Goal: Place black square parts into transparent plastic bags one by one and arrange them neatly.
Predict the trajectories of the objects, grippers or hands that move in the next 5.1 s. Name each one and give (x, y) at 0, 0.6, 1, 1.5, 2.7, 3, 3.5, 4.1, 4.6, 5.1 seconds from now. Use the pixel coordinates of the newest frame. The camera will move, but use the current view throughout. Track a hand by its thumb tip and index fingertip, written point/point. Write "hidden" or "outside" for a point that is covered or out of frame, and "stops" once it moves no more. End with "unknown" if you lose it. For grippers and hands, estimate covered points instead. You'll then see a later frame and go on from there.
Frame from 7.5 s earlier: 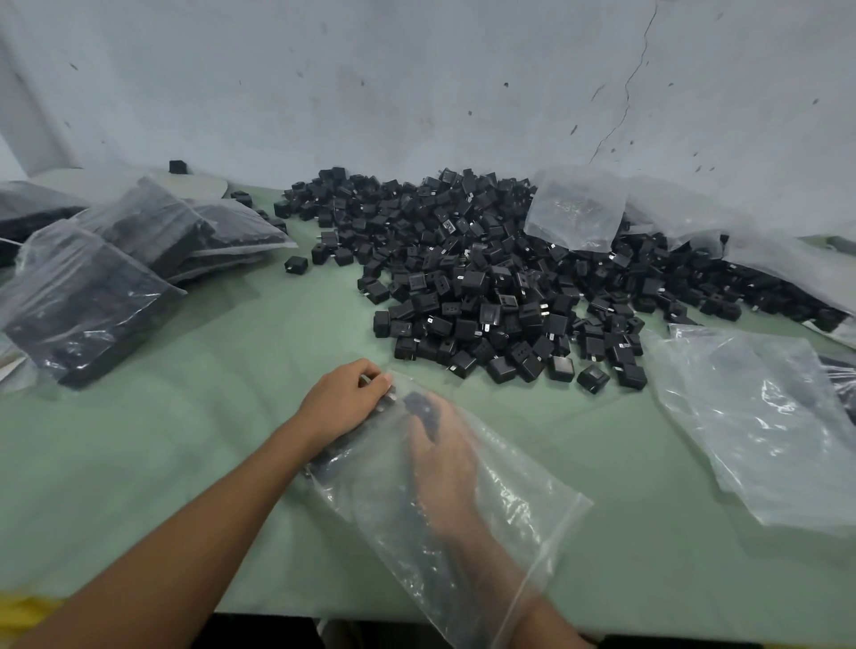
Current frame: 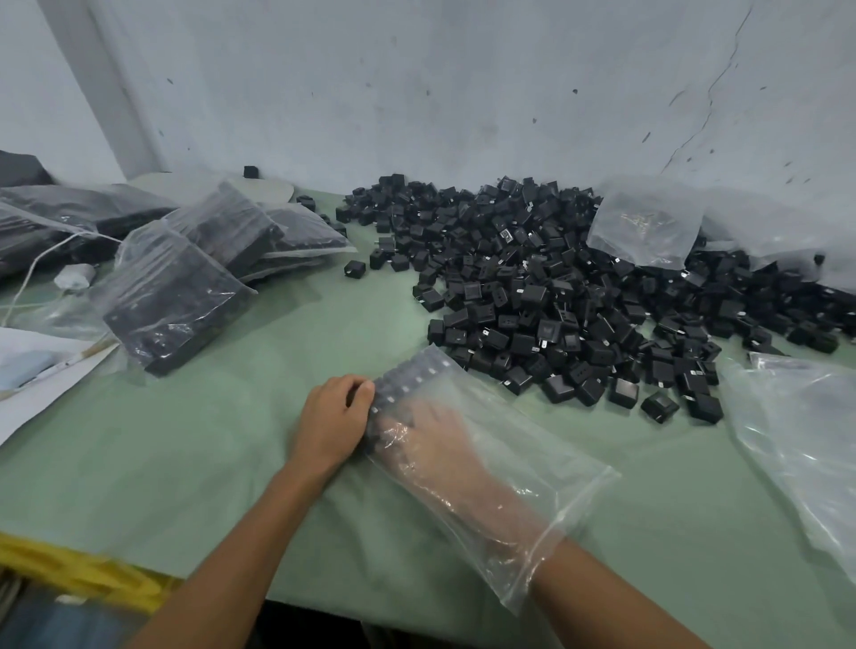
black square part: hidden hidden (573, 371) (668, 433) (407, 426) (406, 428) (395, 432) (393, 437) hidden hidden
black square part: (590, 391) (590, 391) (590, 391) (590, 391) (590, 391) (590, 391) (590, 391) (590, 391) (590, 391) (633, 407)
left hand: (363, 386)/(370, 394) (368, 386)/(371, 383) (370, 387)/(371, 389) (368, 386)/(368, 389) (368, 386)/(370, 391) (361, 383)/(368, 390) (371, 389)/(370, 389) (384, 399)/(369, 383) stops
right hand: (388, 494)/(406, 474) (562, 584)/(532, 569) (566, 376)/(572, 354) (686, 437)/(668, 417) (385, 442)/(385, 415) (398, 432)/(375, 420) (383, 447)/(377, 440) (389, 442)/(387, 403) (621, 443)/(604, 433) (630, 410)/(619, 399)

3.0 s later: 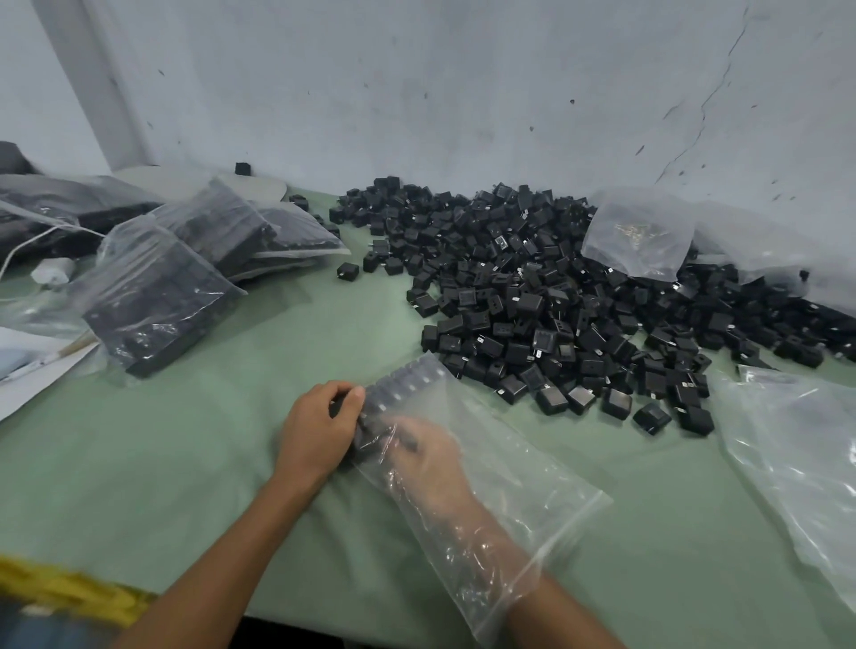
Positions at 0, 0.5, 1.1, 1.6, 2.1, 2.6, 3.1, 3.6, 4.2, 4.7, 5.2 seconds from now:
black square part: (579, 397) (579, 397) (579, 397) (579, 397) (628, 419) (472, 496) (398, 415) (402, 423) hidden hidden hidden
black square part: (551, 399) (551, 399) (551, 399) (551, 399) (551, 399) (551, 399) (551, 399) (551, 399) (551, 399) (550, 401) (663, 467)
left hand: (353, 390)/(360, 397) (363, 396)/(361, 395) (377, 407)/(361, 389) (375, 408)/(362, 390) (376, 406)/(362, 393) (376, 407)/(362, 394) (373, 405)/(364, 398) (373, 402)/(367, 386) (388, 400)/(373, 388) stops
right hand: (390, 441)/(367, 429) (375, 457)/(368, 449) (380, 452)/(379, 411) (617, 457)/(600, 447) (624, 423)/(614, 411) (481, 504)/(465, 476) (408, 431)/(398, 405) (391, 428)/(378, 409) (410, 477)/(404, 454) (554, 397)/(554, 391) (670, 461)/(649, 449)

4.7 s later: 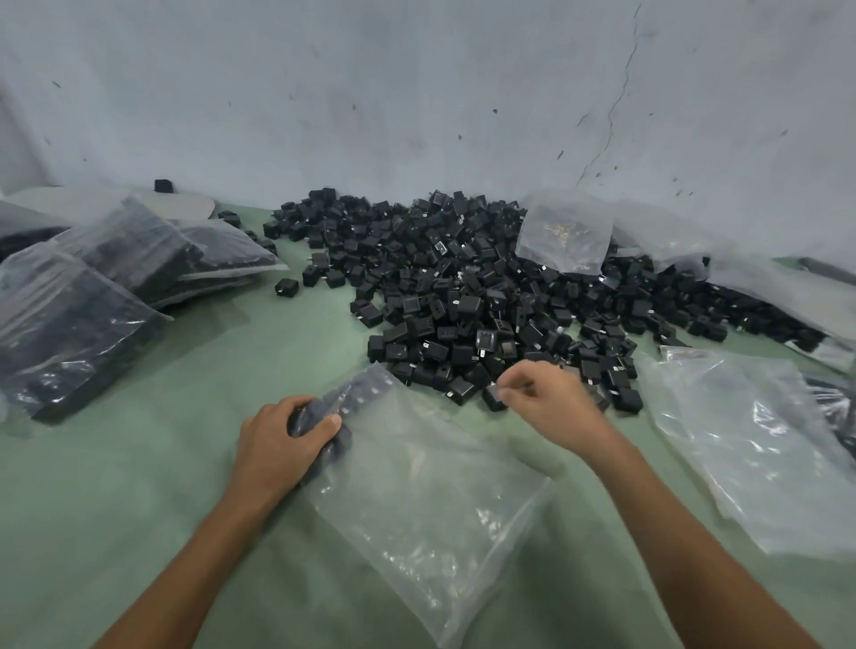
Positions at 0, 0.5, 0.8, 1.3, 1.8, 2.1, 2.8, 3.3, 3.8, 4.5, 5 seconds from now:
black square part: (495, 397) (599, 446) (522, 567) (366, 418) (365, 425) (364, 428) hidden hidden hidden hidden hidden
black square part: (564, 393) (564, 393) (564, 393) (564, 393) (564, 393) (564, 393) (564, 393) (567, 385) (613, 470) (390, 407) (390, 419)
left hand: (338, 416)/(318, 405) (334, 416)/(318, 406) (332, 417)/(319, 406) (335, 416)/(321, 406) (332, 416)/(320, 405) (334, 415)/(321, 397) (350, 397)/(331, 394) stops
right hand: (498, 393)/(497, 387) (604, 440)/(585, 432) (532, 595)/(496, 544) (374, 429)/(362, 403) (370, 423)/(355, 412) (366, 424)/(359, 408) (386, 493)/(379, 472) (557, 392)/(556, 378) (610, 468)/(592, 463) (384, 415)/(389, 398) (386, 418)/(379, 402)

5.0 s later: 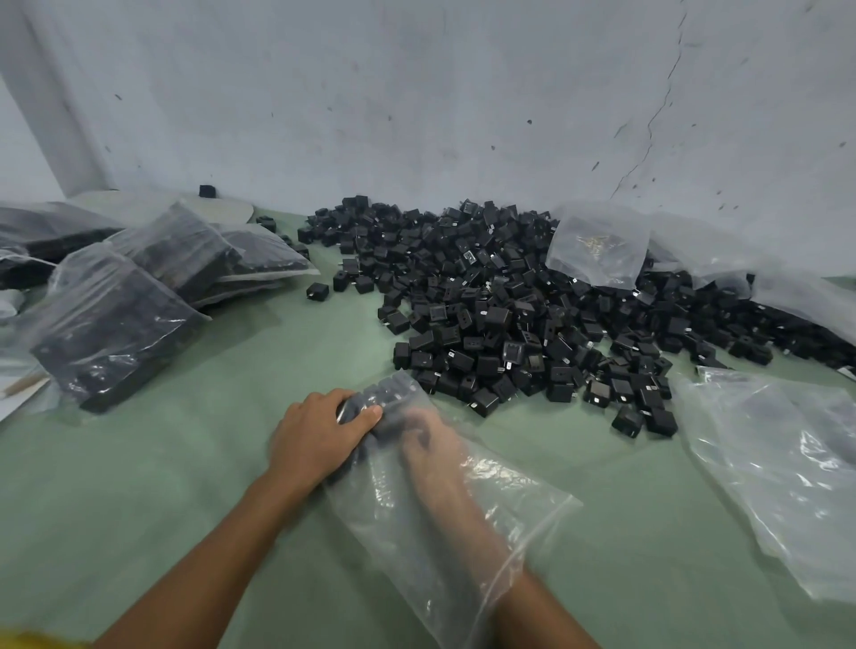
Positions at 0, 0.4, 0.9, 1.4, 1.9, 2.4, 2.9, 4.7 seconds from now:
black square part: (512, 353) (512, 353) (512, 353) (512, 353) (512, 351) (607, 406) (488, 534) (418, 413)
left hand: (378, 404)/(358, 400) (381, 391)/(369, 384) (393, 394)/(371, 391) (392, 393)/(372, 393) (392, 393)/(371, 393) (391, 393)/(369, 392) (391, 395)/(369, 392) (406, 385)/(377, 400)
right hand: (409, 427)/(403, 410) (407, 409)/(391, 399) (412, 482)/(398, 450) (568, 411)/(556, 400) (510, 360)/(512, 333) (597, 421)/(588, 391) (493, 544)/(474, 514) (419, 423)/(419, 404)

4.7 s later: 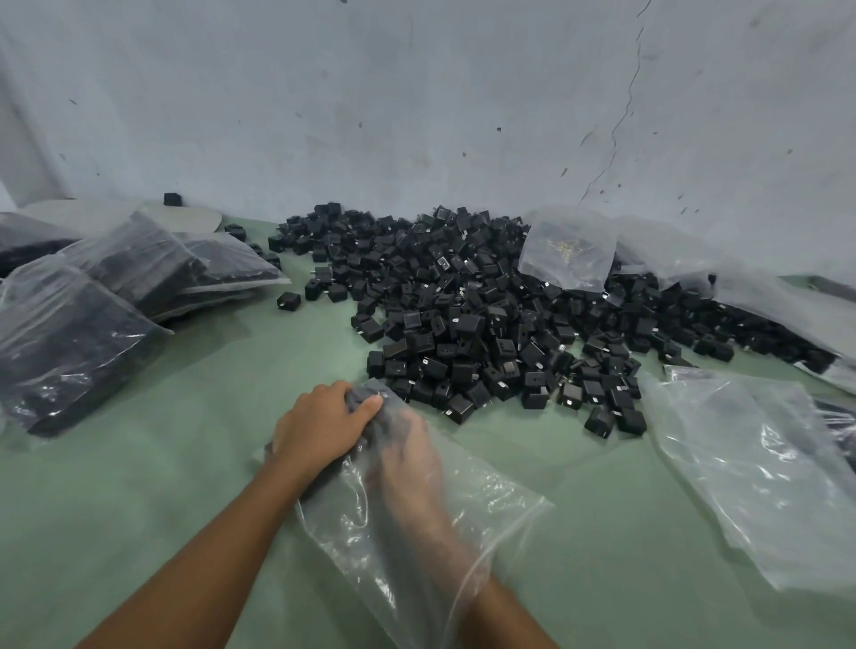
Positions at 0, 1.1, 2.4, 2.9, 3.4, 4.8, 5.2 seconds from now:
black square part: (459, 408) (461, 410) (447, 511) (398, 441) (402, 431) (398, 419) (396, 419)
right hand: (393, 434)/(393, 413) (473, 414)/(454, 393) (449, 518)/(433, 505) (392, 447)/(397, 415) (409, 436)/(412, 407) (413, 433)/(410, 449) (406, 445)/(407, 414)

